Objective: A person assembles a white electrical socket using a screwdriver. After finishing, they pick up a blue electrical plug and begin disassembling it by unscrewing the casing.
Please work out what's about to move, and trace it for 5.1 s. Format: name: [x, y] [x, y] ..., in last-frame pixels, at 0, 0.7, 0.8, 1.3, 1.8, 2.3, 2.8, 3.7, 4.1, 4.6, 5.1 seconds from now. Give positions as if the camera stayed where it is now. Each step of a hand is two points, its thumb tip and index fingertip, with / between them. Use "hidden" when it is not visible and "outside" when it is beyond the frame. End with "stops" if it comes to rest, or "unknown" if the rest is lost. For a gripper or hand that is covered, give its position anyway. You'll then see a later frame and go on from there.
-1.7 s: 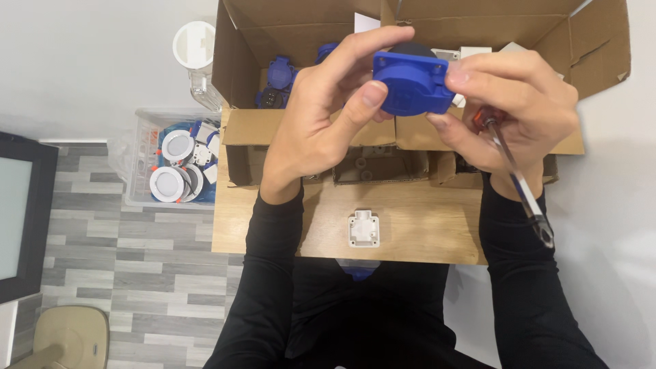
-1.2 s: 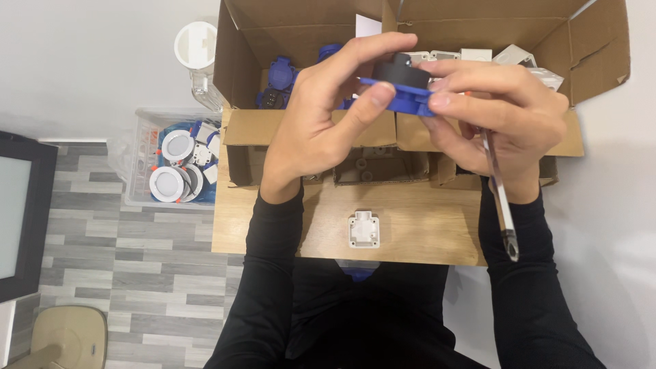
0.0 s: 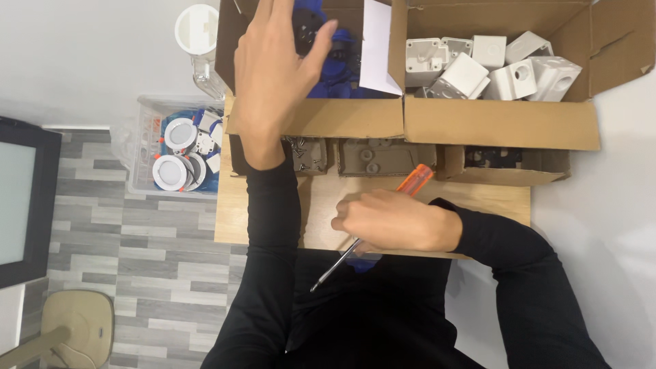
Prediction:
blue socket with flip lid: [308, 27] [311, 45] stops
orange-handled screwdriver: [367, 232] [382, 218] [388, 217] [409, 222] [511, 192] [526, 215] [525, 248] [514, 250] [509, 251] [515, 249] [515, 246]
white square socket housing: hidden [358, 221] [360, 221] [370, 221] [445, 149] [501, 200] [469, 267] [497, 287] [478, 293] [478, 273] [488, 260]
left hand: [327, 23]/outside [304, 247]/[321, 253] [336, 300]/[333, 291] [283, 335]/[320, 327] [416, 276]/[400, 238] [459, 216]/[491, 100] [427, 230]/[483, 115] [430, 251]/[472, 137] [422, 259]/[465, 143] [431, 248]/[473, 138] [426, 239]/[474, 129]
right hand: [365, 241]/[357, 231] [385, 228]/[363, 217] [385, 233]/[365, 216] [394, 244]/[372, 214] [463, 197]/[464, 129] [437, 195]/[486, 142] [428, 226]/[528, 181] [440, 212]/[494, 189] [447, 206]/[490, 188] [459, 206]/[499, 183] [464, 199]/[495, 190]

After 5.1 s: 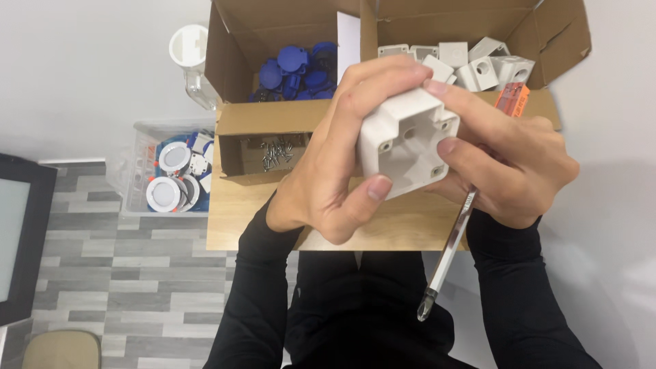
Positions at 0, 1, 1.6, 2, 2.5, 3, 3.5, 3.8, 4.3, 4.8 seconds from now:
orange-handled screwdriver: [473, 197] [458, 193] [467, 197] [461, 200] [458, 202] [452, 203] [449, 203] [447, 203] [446, 203] [439, 197]
white square socket housing: [408, 144] [403, 132] [379, 144] [381, 160] [384, 169] [381, 172] [379, 172] [380, 174] [378, 171] [372, 160]
left hand: [382, 178]/[413, 79] [367, 162]/[404, 68] [371, 191]/[343, 108] [385, 212]/[332, 152] [390, 218]/[337, 164] [386, 220]/[330, 165] [387, 222]/[329, 170] [386, 221]/[329, 171] [386, 219]/[328, 170] [392, 206]/[330, 172]
right hand: [423, 159]/[449, 148] [426, 134]/[444, 130] [418, 164]/[468, 169] [417, 167]/[454, 161] [445, 145]/[450, 165] [430, 157]/[453, 165] [415, 160]/[448, 168] [423, 165]/[453, 169] [415, 157]/[448, 164] [402, 148]/[447, 142]

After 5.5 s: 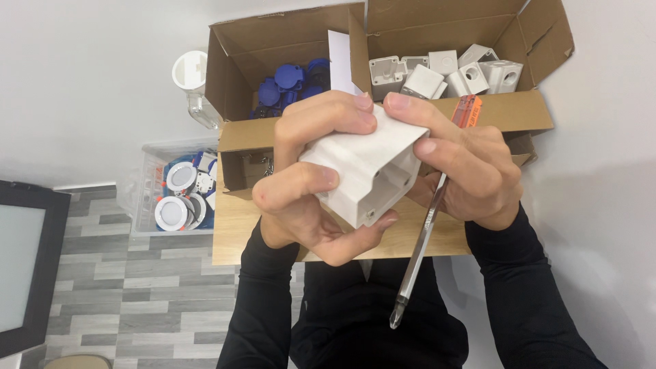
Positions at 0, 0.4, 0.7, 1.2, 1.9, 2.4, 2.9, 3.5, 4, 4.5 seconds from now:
orange-handled screwdriver: [436, 200] [435, 200] [435, 200] [436, 200] [433, 205] [437, 209] [437, 210] [441, 192] [443, 192] [452, 189]
white square socket housing: [365, 166] [364, 164] [365, 166] [364, 166] [361, 172] [362, 180] [366, 179] [381, 171] [382, 170] [384, 167]
left hand: [387, 206]/[324, 180] [386, 204]/[323, 179] [387, 209]/[325, 184] [386, 207]/[323, 182] [384, 213]/[317, 190] [379, 228]/[316, 194] [383, 224]/[318, 191] [397, 212]/[338, 171] [396, 212]/[341, 171] [398, 204]/[347, 166]
right hand: [395, 155]/[434, 145] [398, 162]/[425, 148] [400, 164]/[433, 152] [402, 162]/[427, 156] [398, 171]/[413, 160] [410, 162]/[428, 169] [406, 162]/[428, 170] [399, 171]/[411, 141] [392, 173]/[395, 169] [396, 160]/[396, 169]

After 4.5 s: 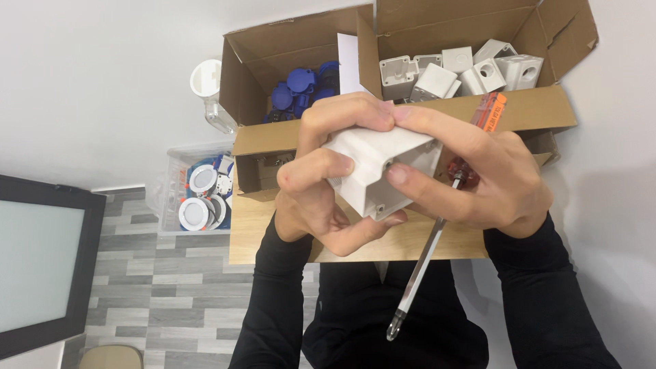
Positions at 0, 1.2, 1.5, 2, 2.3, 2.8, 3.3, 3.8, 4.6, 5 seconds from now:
white square socket housing: [382, 169] [378, 169] [378, 166] [375, 169] [376, 169] [377, 169] [376, 165] [377, 157] [376, 153] [382, 149]
left hand: [396, 207]/[341, 169] [392, 209]/[340, 167] [393, 207]/[341, 164] [392, 209]/[335, 167] [391, 209]/[334, 167] [391, 210]/[336, 166] [392, 202]/[337, 161] [385, 194]/[345, 157] [385, 187]/[345, 150] [376, 190]/[335, 136]
right hand: [398, 162]/[394, 171] [393, 170]/[394, 165] [396, 175]/[393, 163] [392, 173]/[387, 170] [395, 178]/[391, 165] [397, 170]/[392, 169] [395, 167]/[391, 165] [390, 173]/[394, 155] [388, 180]/[394, 143] [388, 170]/[395, 155]

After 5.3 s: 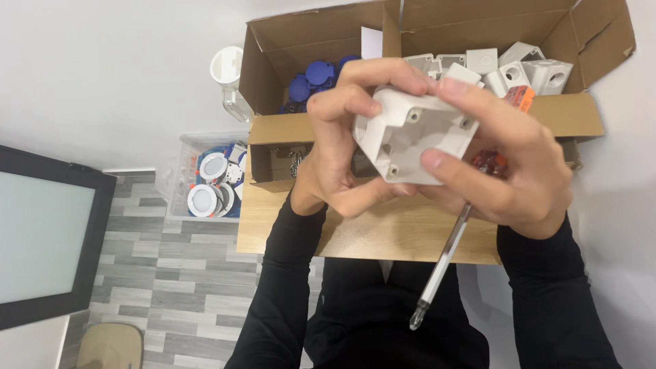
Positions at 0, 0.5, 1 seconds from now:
orange-handled screwdriver: [473, 197] [592, 127] [573, 66]
white square socket housing: [416, 135] [413, 85] [470, 83]
left hand: [409, 178]/[376, 112] [424, 108]/[416, 56] [436, 90]/[434, 76]
right hand: [407, 167]/[431, 150] [560, 61]/[546, 60] [511, 31]/[546, 61]

